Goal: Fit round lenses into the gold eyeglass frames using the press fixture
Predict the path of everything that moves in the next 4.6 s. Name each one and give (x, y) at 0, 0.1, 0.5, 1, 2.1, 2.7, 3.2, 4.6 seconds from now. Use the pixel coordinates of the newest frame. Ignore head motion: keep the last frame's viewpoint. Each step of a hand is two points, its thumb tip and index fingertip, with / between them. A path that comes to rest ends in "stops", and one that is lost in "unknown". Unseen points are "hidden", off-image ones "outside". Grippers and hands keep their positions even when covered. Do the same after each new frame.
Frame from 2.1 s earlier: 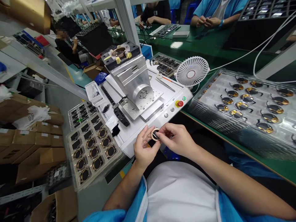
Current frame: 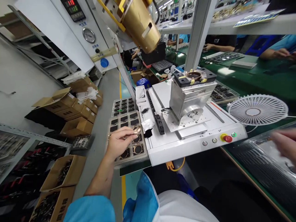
gold round frame: (137, 130) (146, 130) (146, 110) hidden (211, 67) (211, 67) hidden hidden
gold round frame: (194, 75) (194, 75) (192, 73) (252, 66) hidden (218, 173) (207, 175) (210, 173)
round dark lens: hidden hidden hidden hidden hidden hidden outside (219, 155)
left hand: (136, 135)/(136, 134) (142, 137)/(143, 135) (143, 118)/(146, 118) (194, 77)/(194, 83) (198, 119)/(215, 99) (219, 178)/(215, 164) (209, 180)/(203, 167) (216, 188)/(211, 154)

